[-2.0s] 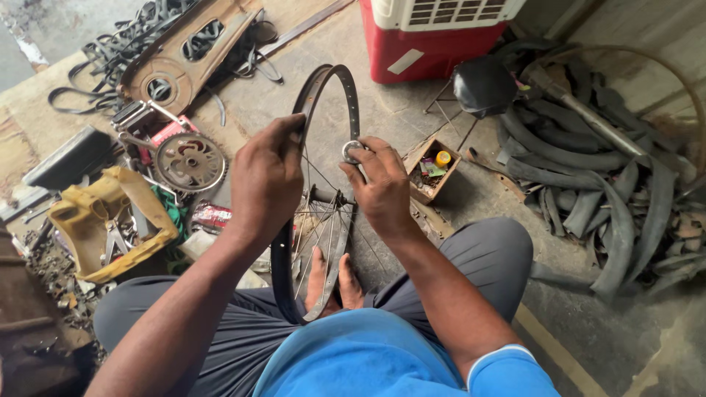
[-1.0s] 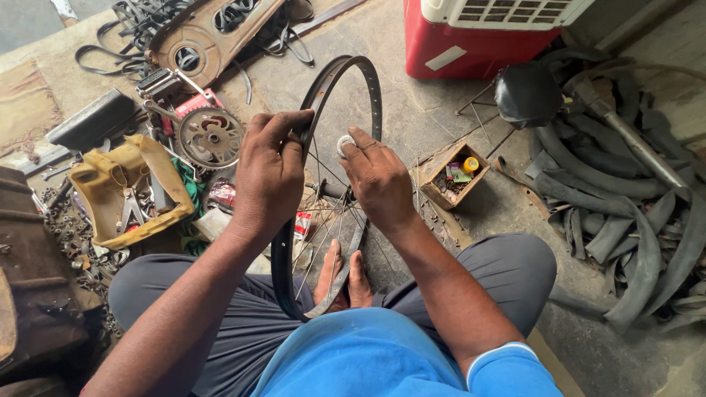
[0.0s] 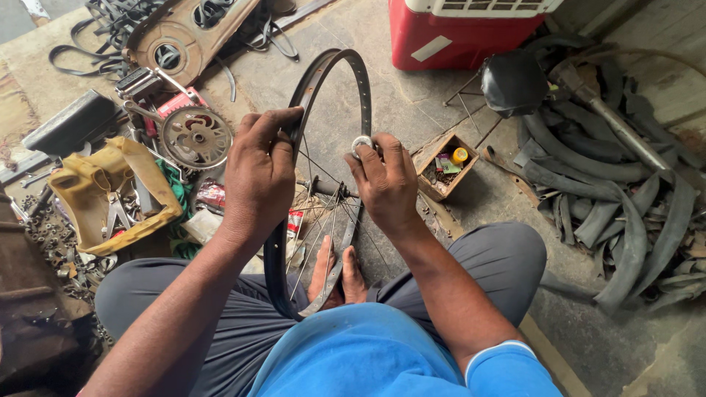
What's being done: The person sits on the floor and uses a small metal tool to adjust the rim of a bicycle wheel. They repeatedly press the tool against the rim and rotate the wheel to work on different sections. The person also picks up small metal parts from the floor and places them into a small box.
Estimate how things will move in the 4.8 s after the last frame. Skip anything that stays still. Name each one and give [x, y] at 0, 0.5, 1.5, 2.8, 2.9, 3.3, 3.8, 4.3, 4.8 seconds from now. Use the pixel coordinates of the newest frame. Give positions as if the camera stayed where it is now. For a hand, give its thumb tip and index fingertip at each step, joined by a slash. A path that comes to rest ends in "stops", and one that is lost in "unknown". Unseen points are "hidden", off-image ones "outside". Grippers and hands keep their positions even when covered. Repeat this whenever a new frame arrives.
black bicycle wheel rim with hub and loose spokes: [318, 185] [319, 183] [316, 183] [316, 193] [313, 195] [313, 199] [314, 198] [316, 196] [320, 199]
small round silver spoke wrench: [362, 146] [384, 145] [311, 135] [316, 127] [326, 128] [316, 126] [310, 129] [318, 128] [330, 143]
left hand: [282, 133]/[296, 108] [280, 137]/[296, 112] [283, 133]/[297, 106] [286, 129]/[298, 103] [287, 135]/[298, 108] [286, 135]/[299, 109] [274, 128]/[269, 98] [286, 132]/[273, 99] [294, 133]/[308, 103]
right hand: [346, 157]/[360, 144] [367, 159]/[382, 143] [314, 150]/[320, 142] [314, 127]/[315, 118] [318, 126]/[320, 118] [324, 119]/[319, 114] [304, 134]/[305, 120] [329, 111]/[310, 129] [334, 110]/[315, 114]

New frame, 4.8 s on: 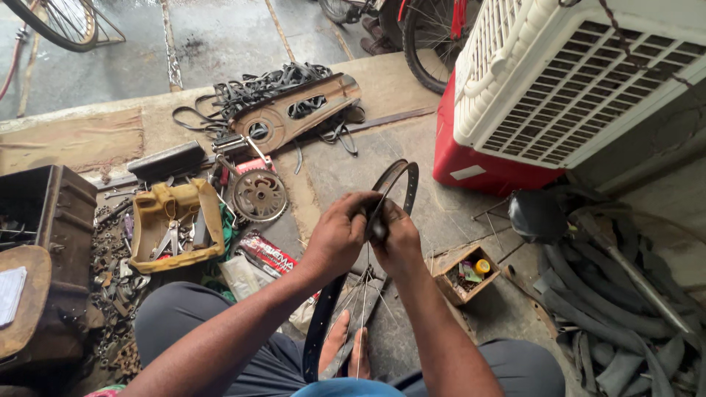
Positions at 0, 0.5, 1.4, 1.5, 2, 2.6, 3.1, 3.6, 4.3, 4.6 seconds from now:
black bicycle wheel rim with hub and loose spokes: [357, 272] [357, 269] [345, 252] [345, 252] [325, 240] [328, 247] [345, 253] [357, 257] [386, 238] [390, 237]
small round silver spoke wrench: [378, 228] hidden hidden hidden [470, 297] [391, 252] [359, 228] [381, 233] [454, 247] [454, 252]
left hand: [360, 213]/[376, 195] [357, 211]/[362, 187] [345, 175]/[334, 169] [337, 171]/[335, 167] [417, 287]/[415, 275] [283, 211]/[287, 188] [330, 202]/[331, 206] [355, 208]/[357, 207] [425, 174]/[424, 182] [425, 171]/[422, 180]
right hand: [388, 204]/[372, 203] [415, 198]/[388, 214] [469, 281]/[472, 285] [474, 287]/[480, 287] [471, 295]/[468, 290] [383, 265]/[392, 253] [347, 237]/[359, 225] [365, 241]/[379, 231] [439, 254]/[455, 244] [437, 261]/[453, 251]

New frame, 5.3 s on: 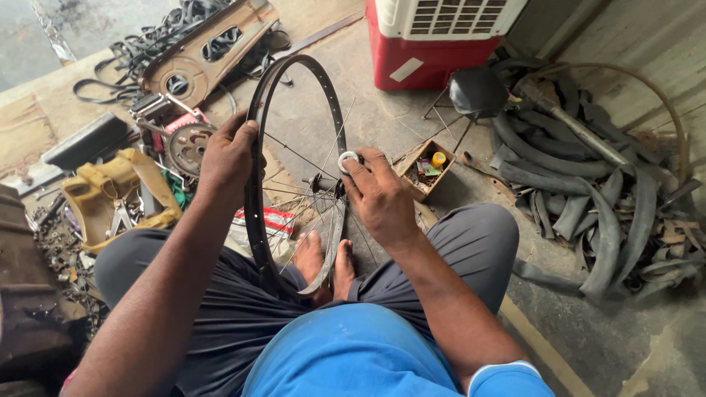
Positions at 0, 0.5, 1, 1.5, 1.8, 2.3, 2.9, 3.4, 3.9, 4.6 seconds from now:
black bicycle wheel rim with hub and loose spokes: [297, 179] [275, 193] [263, 189] [267, 185] stops
small round silver spoke wrench: [349, 162] [318, 161] [293, 157] [290, 154] [285, 154] [293, 159] [303, 161] [307, 160] [287, 162] [263, 166]
left hand: [253, 124]/[259, 113] [217, 141]/[227, 132] [201, 151]/[213, 142] [208, 148]/[218, 139] [210, 143]/[220, 136] [211, 143]/[220, 133] [211, 142]/[219, 134] [210, 141]/[220, 132] [215, 137]/[224, 130] [216, 136]/[225, 129]
right hand: [342, 179]/[346, 159] [315, 176]/[317, 158] [286, 170]/[292, 155] [287, 168]/[289, 151] [283, 168]/[284, 149] [289, 174]/[292, 156] [288, 175]/[302, 160] [294, 176]/[305, 160] [280, 175]/[288, 161] [254, 177]/[264, 163]

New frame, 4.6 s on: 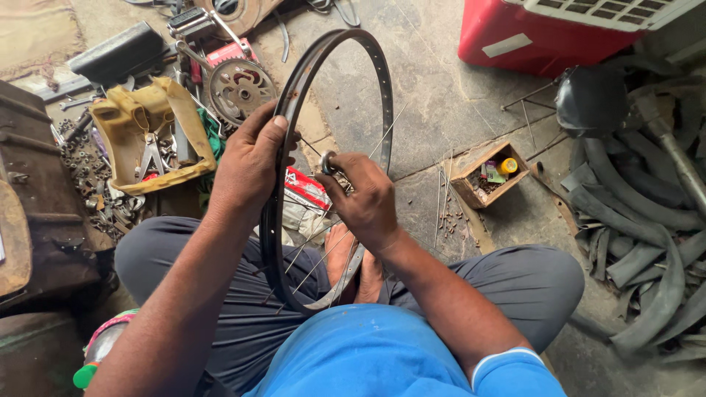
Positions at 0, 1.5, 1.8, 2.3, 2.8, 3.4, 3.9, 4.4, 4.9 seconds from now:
black bicycle wheel rim with hub and loose spokes: [325, 172] [329, 195] [334, 198] [335, 199] [337, 200] [336, 200] [335, 205] [338, 204] [374, 187]
small round silver spoke wrench: [329, 163] [313, 132] hidden hidden hidden [346, 107] [342, 127] [408, 134] [445, 153]
left hand: [282, 119]/[291, 106] [297, 110]/[297, 131] [301, 114]/[299, 92] [314, 119]/[312, 94] [316, 116]/[315, 97] [317, 118]/[314, 96] [314, 124]/[315, 114] [336, 165]/[297, 110] [395, 152]/[383, 107]
right hand: [315, 176]/[330, 160] [304, 154]/[320, 117] [318, 140]/[323, 121] [338, 106]/[326, 116] [335, 125]/[312, 127] [345, 117]/[348, 116] [356, 121]/[347, 124] [425, 121]/[411, 134] [458, 189]/[470, 187]

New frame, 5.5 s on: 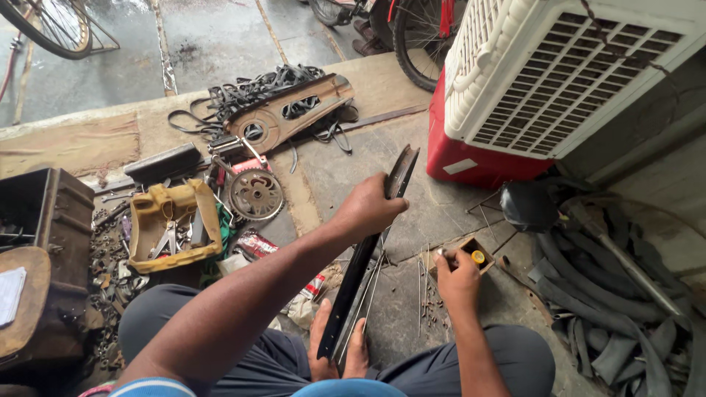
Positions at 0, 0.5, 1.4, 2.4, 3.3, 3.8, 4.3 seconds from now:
black bicycle wheel rim with hub and loose spokes: [367, 256] [354, 268] [330, 265] [331, 266] [325, 267] [327, 264] [359, 250]
small round silver spoke wrench: [443, 254] [398, 229] hidden hidden [357, 199] [416, 274] [418, 261]
left hand: [404, 204]/[387, 195] [374, 190]/[378, 197] [327, 188]/[328, 186] [328, 188]/[327, 185] [336, 189]/[334, 181] [326, 242]/[305, 200] [397, 191]/[389, 152]
right hand: [437, 256]/[445, 259] [392, 236]/[403, 232] [322, 208]/[332, 205] [337, 197]/[329, 212] [368, 186]/[352, 193] [414, 258]/[422, 268] [420, 257]/[419, 258]

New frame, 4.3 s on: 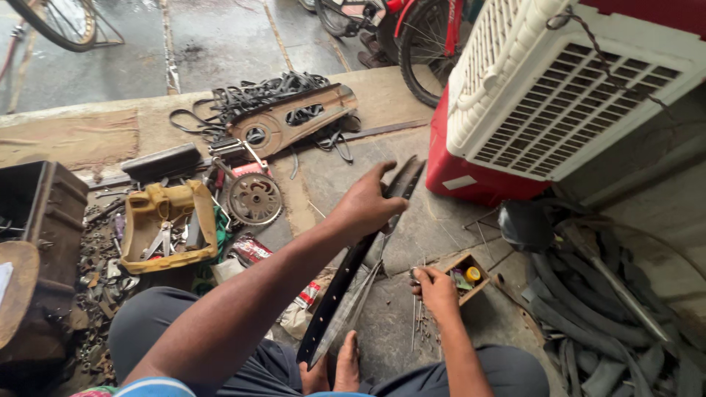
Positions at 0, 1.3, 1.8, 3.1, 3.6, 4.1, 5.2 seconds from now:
black bicycle wheel rim with hub and loose spokes: [360, 262] [332, 268] [363, 251] [339, 265] [339, 266] stops
small round silver spoke wrench: [415, 275] [340, 222] [415, 224] [352, 211] [358, 208] [357, 208] [367, 213]
left hand: [401, 206]/[394, 166] [327, 206]/[336, 213] [397, 177]/[399, 190] [344, 187]/[343, 187] [347, 186]/[344, 182] [347, 192]/[343, 184] [351, 195]/[344, 189]
right hand: [417, 271]/[415, 272] [342, 232]/[348, 224] [409, 228]/[415, 226] [342, 214]/[353, 205] [342, 208]/[360, 206] [355, 213]/[353, 205] [371, 209]/[361, 207]

